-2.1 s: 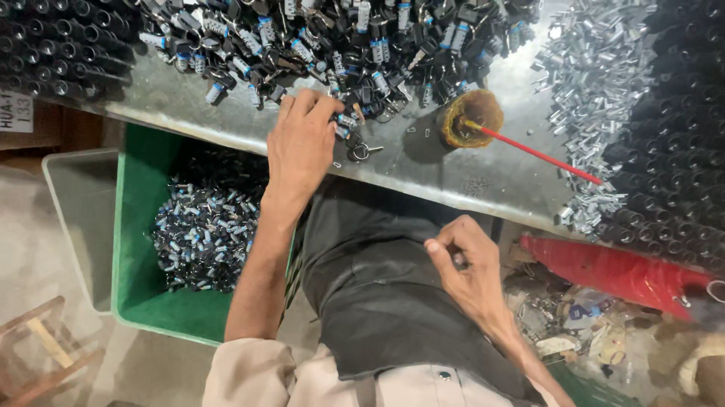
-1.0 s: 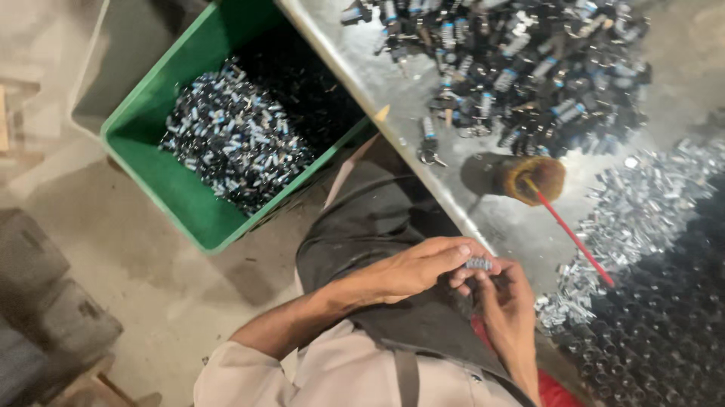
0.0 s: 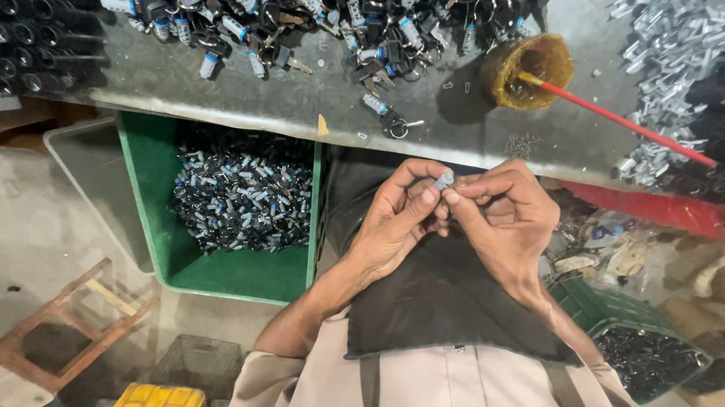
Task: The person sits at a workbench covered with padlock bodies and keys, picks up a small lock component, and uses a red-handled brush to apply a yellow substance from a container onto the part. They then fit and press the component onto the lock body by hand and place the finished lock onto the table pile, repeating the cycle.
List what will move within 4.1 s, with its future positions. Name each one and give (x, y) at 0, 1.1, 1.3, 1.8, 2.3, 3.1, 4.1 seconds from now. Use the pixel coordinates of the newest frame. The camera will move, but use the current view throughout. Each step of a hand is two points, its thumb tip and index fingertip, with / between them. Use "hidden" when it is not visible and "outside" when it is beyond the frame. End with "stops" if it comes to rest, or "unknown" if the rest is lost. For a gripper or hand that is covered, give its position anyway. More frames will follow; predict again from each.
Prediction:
red-handled brush: (617, 119) (610, 113) (636, 129) (636, 129) (634, 89) stops
grey and blue lock cylinder with keys: (443, 182) (468, 127) (471, 106) (478, 121) hidden hidden hidden
grey and blue lock cylinder with keys: (377, 106) (377, 106) (377, 106) (377, 106) (377, 106) (454, 167) (466, 173)
left hand: (429, 194)/(441, 178) (450, 136)/(463, 127) (448, 115)/(467, 112) (451, 132)/(467, 127) (303, 197)/(299, 184) (438, 174)/(448, 158) (444, 171)/(460, 160)
right hand: (454, 197)/(466, 190) (593, 121)/(618, 111) (642, 132)/(632, 131) (666, 126)/(650, 124) (489, 173)/(491, 146) (468, 181)/(480, 174) (485, 177)/(508, 139)

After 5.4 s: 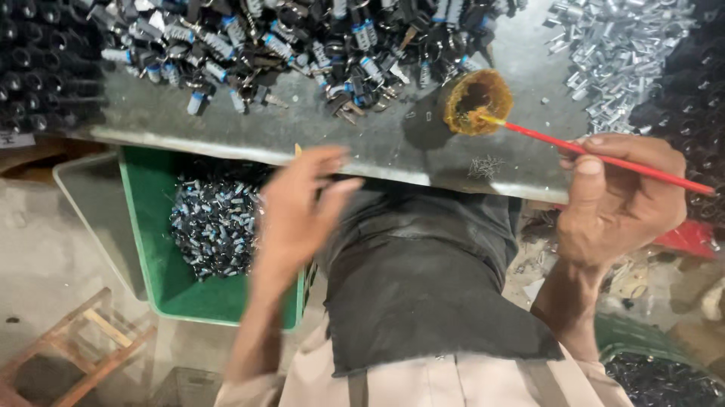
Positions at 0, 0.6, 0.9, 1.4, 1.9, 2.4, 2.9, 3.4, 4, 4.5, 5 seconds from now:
red-handled brush: (595, 154) (551, 120) (533, 119) (554, 136) (570, 136) (535, 129) (526, 115) (523, 128) (528, 95) (533, 118) (574, 116)
left hand: (351, 185)/(334, 144) (463, 136)/(432, 62) (459, 137)/(431, 64) (464, 131)/(432, 61) (463, 134)/(434, 63) (464, 133)/(434, 65) (457, 133)/(430, 65) (455, 132)/(428, 65) (454, 134)/(427, 65) (454, 134)/(430, 65) (459, 130)/(433, 64)
right hand: (590, 150)/(605, 148) (555, 122)/(557, 121) (540, 127)/(543, 121) (545, 128)/(549, 126) (559, 125)/(564, 123) (540, 134)/(543, 125) (526, 125)/(526, 119) (521, 124)/(515, 118) (520, 108)/(537, 88) (524, 114)/(531, 100) (549, 109)/(551, 94)

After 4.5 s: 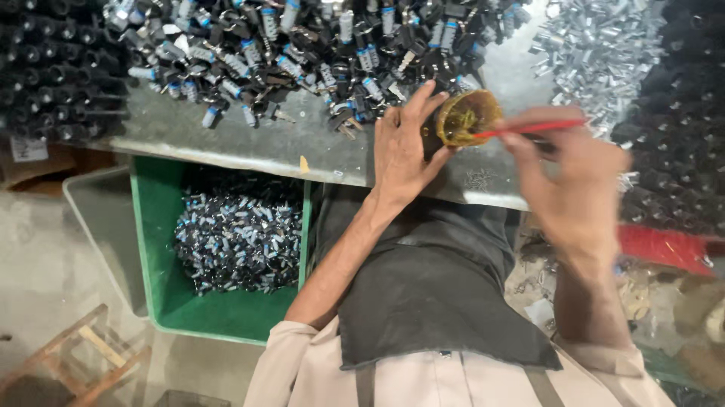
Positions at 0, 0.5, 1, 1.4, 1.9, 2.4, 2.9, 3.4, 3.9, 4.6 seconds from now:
red-handled brush: (521, 129) (558, 126) (537, 135) (525, 139) (541, 147) (517, 110) (575, 122) (555, 141) (555, 148) (544, 169)
left hand: (451, 149)/(428, 84) (456, 146)/(431, 83) (456, 148)/(431, 84) (457, 148)/(432, 82) (458, 149)/(433, 83) (454, 149)/(431, 83) (457, 146)/(434, 81) (456, 146)/(432, 83) (443, 147)/(428, 91) (323, 45)/(326, 28)
right hand: (514, 126)/(520, 114) (536, 122)/(537, 108) (534, 131)/(531, 123) (526, 139)/(527, 137) (539, 140)/(546, 138) (515, 112)/(520, 99) (545, 117)/(562, 105) (537, 132)/(543, 124) (566, 156)/(561, 142) (448, 201)/(455, 175)

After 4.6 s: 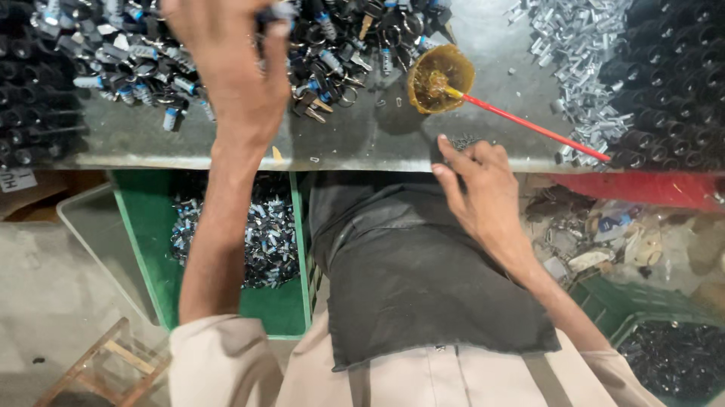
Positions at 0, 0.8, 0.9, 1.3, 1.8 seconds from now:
grey and blue lock cylinder with keys: (279, 12) (360, 164) (370, 170) (380, 177) (413, 160)
left hand: (272, 23)/(270, 3) (354, 167)/(365, 164) (366, 174)/(376, 173) (380, 180)/(389, 173) (416, 167)/(416, 145)
right hand: (437, 172)/(440, 144) (475, 165)/(496, 126) (473, 166)/(496, 128) (430, 157)/(429, 128) (449, 161)/(434, 140)

